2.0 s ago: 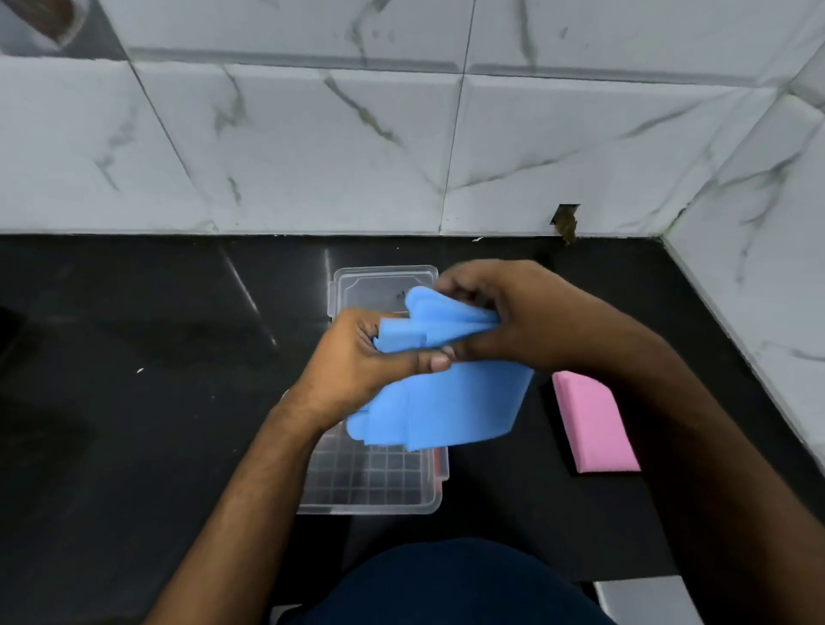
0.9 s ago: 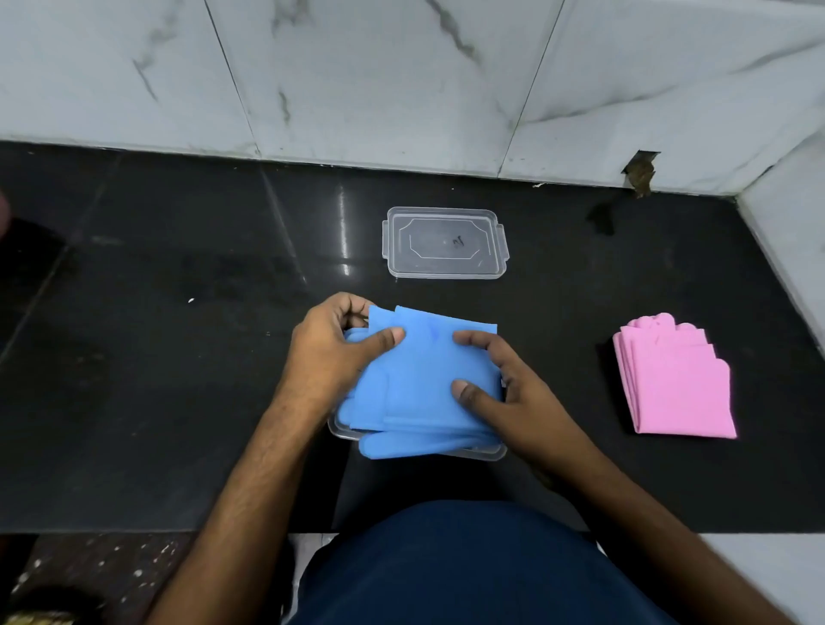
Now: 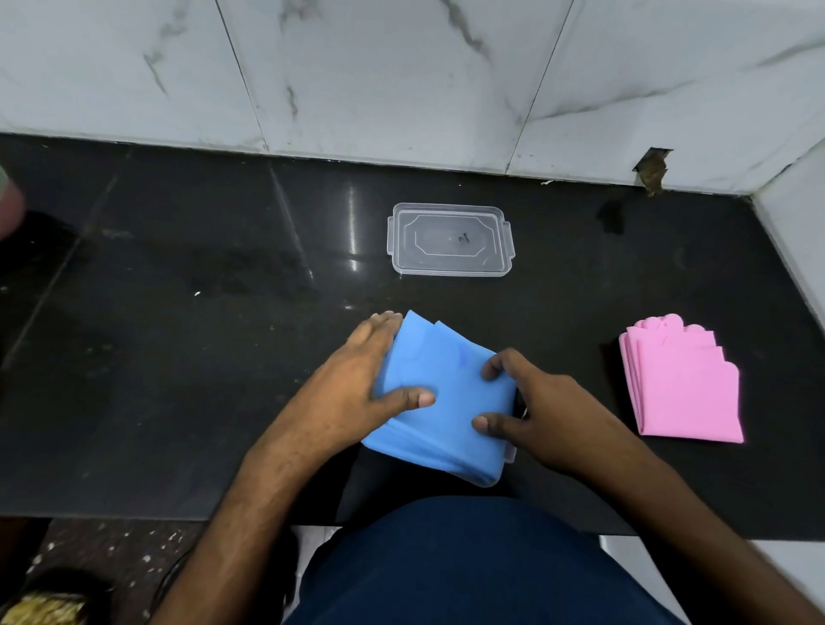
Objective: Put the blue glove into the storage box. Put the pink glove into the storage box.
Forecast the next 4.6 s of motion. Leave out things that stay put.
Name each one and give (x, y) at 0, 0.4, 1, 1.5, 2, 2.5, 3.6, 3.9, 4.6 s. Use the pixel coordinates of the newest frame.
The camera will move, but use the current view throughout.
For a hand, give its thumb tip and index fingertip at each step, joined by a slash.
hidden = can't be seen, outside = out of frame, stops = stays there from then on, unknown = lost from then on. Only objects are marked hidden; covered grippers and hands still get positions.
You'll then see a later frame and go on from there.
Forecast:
folded blue rubber gloves: (438, 397) (453, 404) (435, 408) (440, 406) (427, 402) (462, 386) (617, 376) stops
folded pink rubber gloves: (682, 381) (682, 381) (682, 381) (682, 381) (682, 381) (682, 381) (707, 379) (705, 383) (785, 343)
clear storage box with red latches: (436, 412) (436, 407) (436, 407) (436, 407) (436, 407) (464, 376) (573, 381) stops
left hand: (434, 390)/(404, 307) (439, 417)/(435, 324) (406, 410)/(444, 357) (383, 400)/(433, 342) (389, 408)/(430, 350) (429, 389)/(458, 337) (683, 372)/(670, 343) (708, 392)/(694, 358) (742, 327)/(726, 311)
right hand: (476, 417)/(488, 381) (484, 404)/(497, 364) (468, 453)/(452, 368) (462, 437)/(456, 362) (460, 433)/(454, 353) (498, 400)/(482, 343) (707, 391)/(727, 366) (694, 403)/(752, 388) (765, 322)/(763, 270)

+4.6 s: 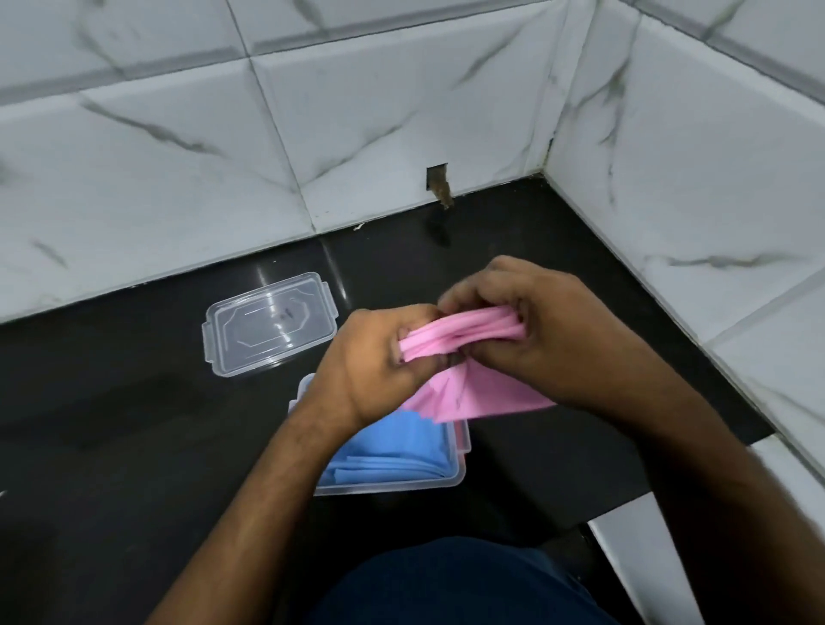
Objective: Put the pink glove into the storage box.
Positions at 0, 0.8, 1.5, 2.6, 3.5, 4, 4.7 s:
folded pink rubber gloves: (470, 367) (360, 404) (364, 440) (371, 436) (365, 440) (364, 435) (378, 412)
left hand: (461, 351)/(453, 336) (280, 348)/(337, 354) (310, 428)/(272, 500) (344, 468)/(343, 390) (345, 466)/(339, 389) (356, 455)/(344, 410) (370, 438)/(358, 369)
right hand: (465, 346)/(442, 300) (395, 373)/(386, 320) (370, 394)/(330, 365) (387, 415)/(374, 393) (401, 454)/(372, 394) (371, 454)/(366, 403) (391, 438)/(379, 369)

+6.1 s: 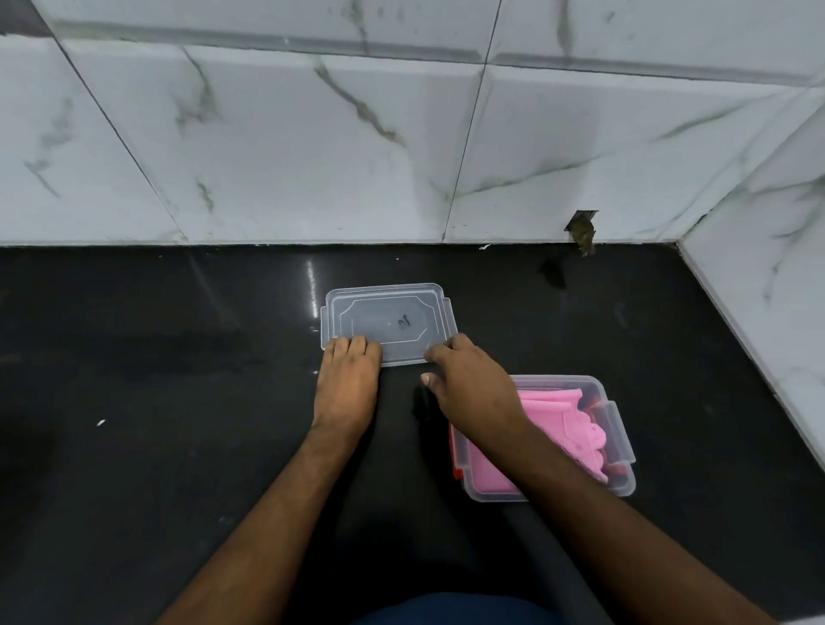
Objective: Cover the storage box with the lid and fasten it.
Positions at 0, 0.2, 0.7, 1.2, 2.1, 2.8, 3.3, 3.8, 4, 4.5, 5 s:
folded pink rubber gloves: (544, 436) (544, 436) (544, 436) (544, 436) (544, 436) (544, 436) (544, 436) (544, 436) (544, 431) (532, 354) (527, 266)
clear plastic lid: (388, 323) (403, 322) (531, 329) (557, 426) (535, 435) (545, 436) (539, 437) (551, 436) (555, 430) (539, 351) (532, 264)
clear storage box with red latches: (543, 438) (543, 438) (543, 438) (543, 438) (543, 438) (541, 441) (535, 442) (547, 440) (549, 435) (536, 359) (531, 274)
left hand: (367, 364)/(375, 358) (370, 355)/(379, 353) (454, 329)/(421, 286) (499, 379)/(467, 332) (474, 381)/(457, 403) (492, 390)/(452, 394) (480, 394)/(444, 397) (462, 424)/(461, 382) (528, 469)/(508, 415) (520, 409)/(518, 378) (539, 331)/(518, 268)
right hand: (422, 372)/(426, 351) (433, 369)/(439, 318) (623, 325)/(620, 315) (619, 364)/(626, 343) (589, 374)/(580, 388) (597, 407)/(594, 410) (593, 415)/(606, 411) (606, 422)/(610, 414) (565, 496)/(568, 464) (551, 422)/(572, 381) (531, 350)/(554, 291)

